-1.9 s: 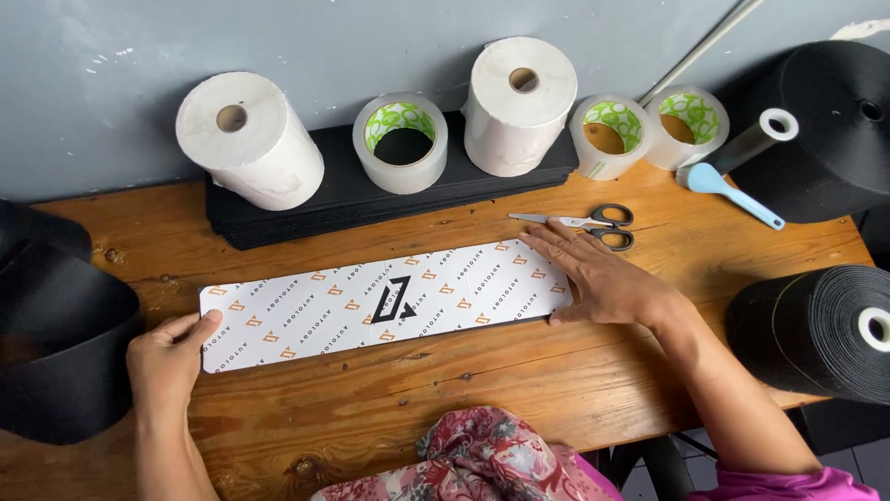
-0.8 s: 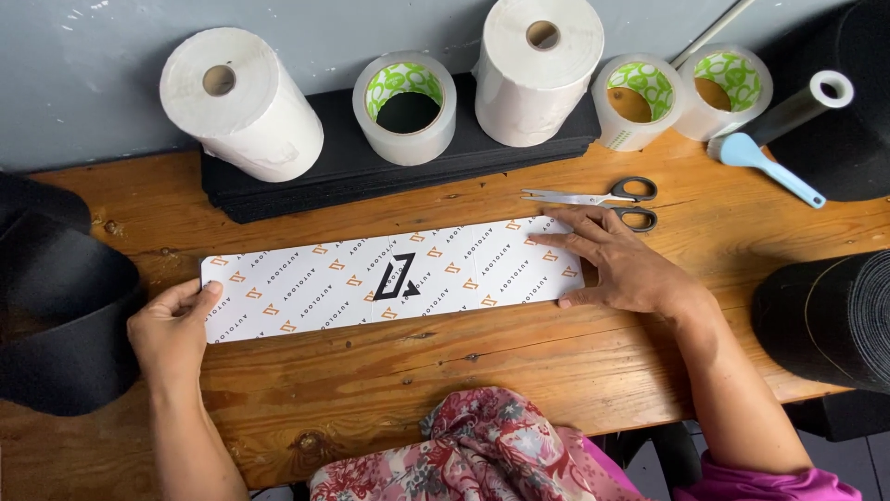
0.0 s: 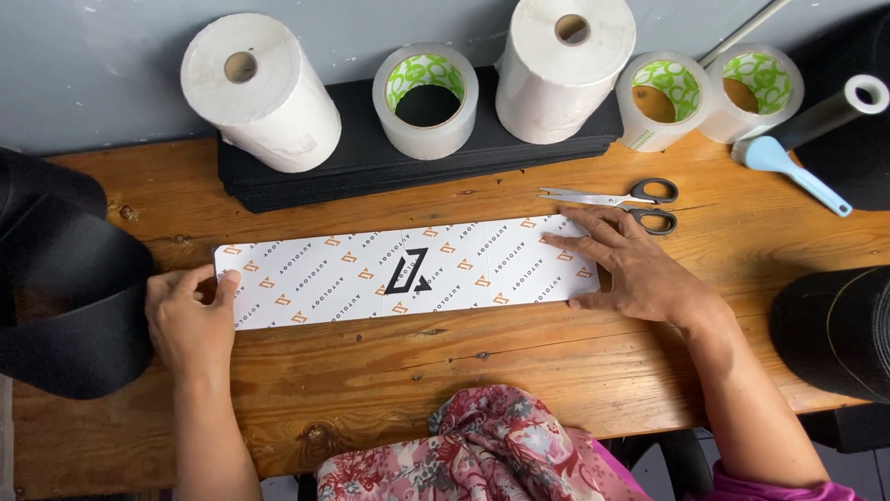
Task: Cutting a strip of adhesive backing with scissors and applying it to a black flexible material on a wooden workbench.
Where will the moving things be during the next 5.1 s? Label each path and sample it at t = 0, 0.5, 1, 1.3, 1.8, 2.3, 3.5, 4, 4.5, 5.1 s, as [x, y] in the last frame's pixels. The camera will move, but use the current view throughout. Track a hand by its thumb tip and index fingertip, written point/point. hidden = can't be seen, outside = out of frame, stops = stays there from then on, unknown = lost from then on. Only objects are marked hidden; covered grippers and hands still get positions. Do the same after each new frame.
left hand: [231, 277]/[215, 271] [499, 299]/[505, 248] [519, 306]/[533, 250] stops
right hand: [573, 306]/[547, 241] [571, 304]/[549, 244] [612, 252]/[595, 222] [617, 235]/[612, 229] [611, 225]/[594, 206] [593, 226]/[586, 228] [591, 232]/[586, 229] [601, 228]/[595, 219] [598, 238]/[598, 229] [552, 270]/[557, 239]

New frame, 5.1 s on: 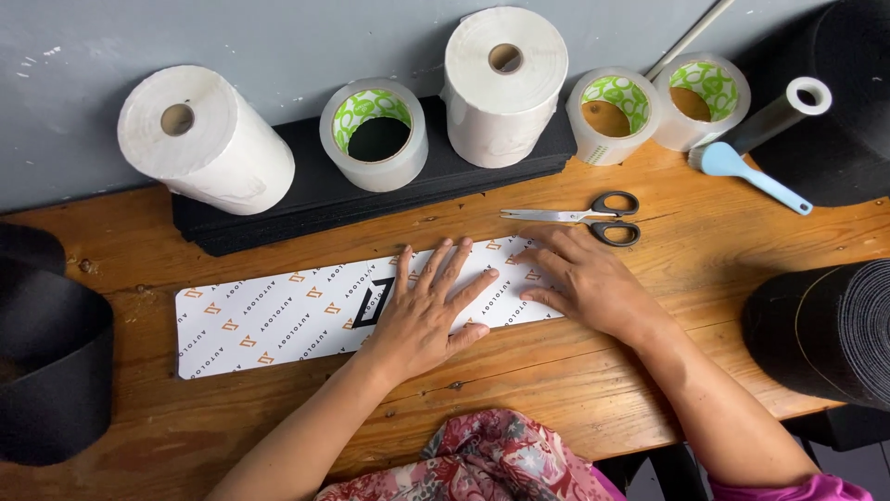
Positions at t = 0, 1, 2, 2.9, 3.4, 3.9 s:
right hand: [517, 292]/[520, 260] [567, 236]/[558, 227] [554, 249]/[552, 256] [556, 252]/[554, 258] [561, 244]/[554, 258] [561, 246]/[552, 255]

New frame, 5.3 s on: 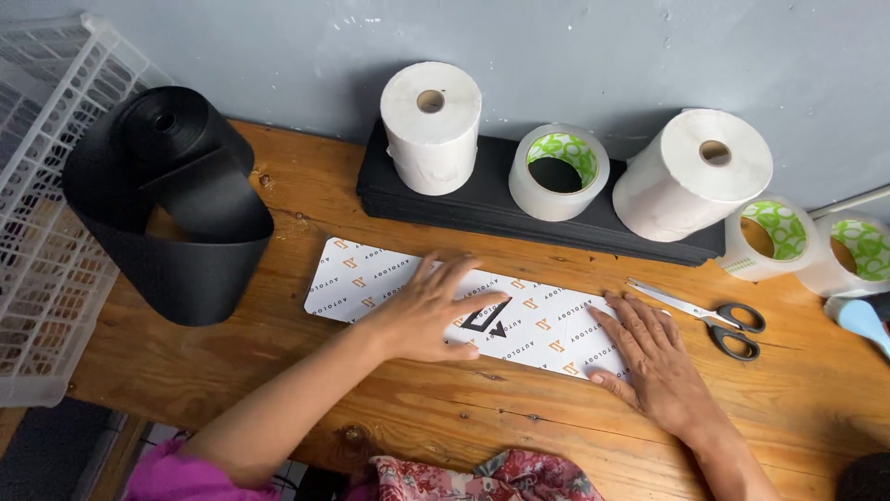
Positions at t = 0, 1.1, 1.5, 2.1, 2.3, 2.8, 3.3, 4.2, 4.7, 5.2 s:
white printed adhesive backing sheet: [484, 315] [488, 314] [497, 314] [526, 307] [526, 308] [526, 310] [526, 313] stops
left hand: [479, 357]/[507, 295] [462, 356]/[483, 287] [340, 220]/[331, 198] [356, 244]/[364, 251] [362, 259]/[362, 266] [363, 258]/[358, 271] [362, 258]/[357, 269] [360, 256]/[355, 268] [358, 255]/[354, 271] [355, 249]/[343, 267]
right hand: [590, 375]/[594, 308] [505, 362]/[489, 306] [513, 360]/[496, 309] [545, 355]/[525, 301] [546, 354]/[525, 300] [545, 357]/[525, 302] [544, 358]/[525, 303] [543, 363]/[524, 306] [541, 358]/[522, 305] [534, 362]/[519, 306]

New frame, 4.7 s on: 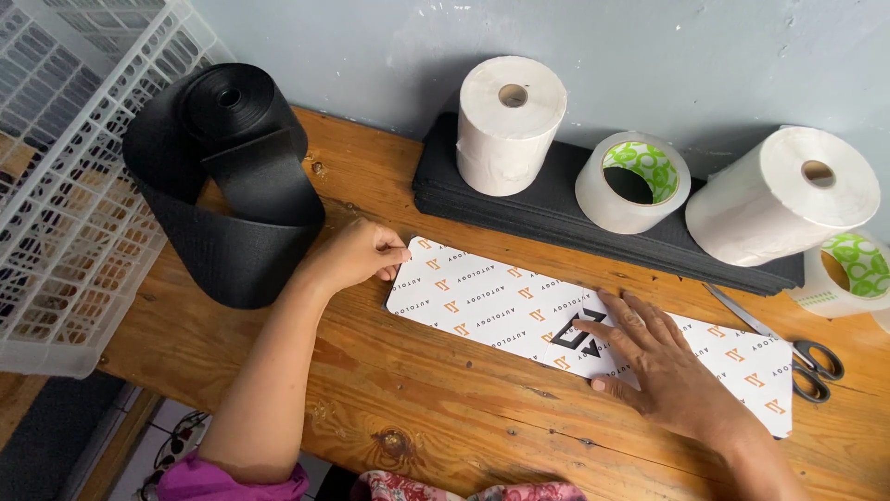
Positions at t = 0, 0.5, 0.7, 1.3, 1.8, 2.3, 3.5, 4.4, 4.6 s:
white printed adhesive backing sheet: [581, 333] [576, 330] [576, 330] [565, 330] [566, 329] [568, 330] [518, 305] stops
left hand: [409, 253]/[403, 269] [406, 247]/[391, 264] [406, 252]/[404, 255] [400, 247]/[397, 245] [397, 245]/[397, 242] [430, 244]/[441, 203] [511, 344]/[535, 296] stops
right hand: [593, 381]/[577, 322] [586, 384]/[573, 323] [587, 384]/[572, 323] [577, 385]/[564, 324] [578, 383]/[563, 322] [567, 383]/[560, 328] [733, 337]/[714, 358] [706, 348]/[697, 359] [708, 347]/[699, 361]

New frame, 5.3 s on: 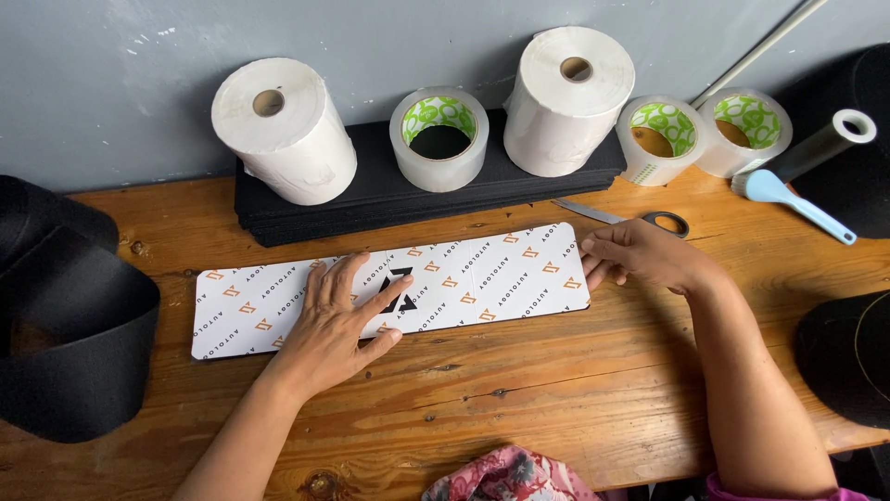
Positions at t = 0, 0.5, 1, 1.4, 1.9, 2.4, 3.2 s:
left hand: [397, 333]/[409, 278] [396, 335]/[408, 281] [428, 330]/[445, 287] [527, 328]/[535, 267] [529, 318]/[548, 277] [527, 319]/[549, 278] [526, 320]/[559, 279]

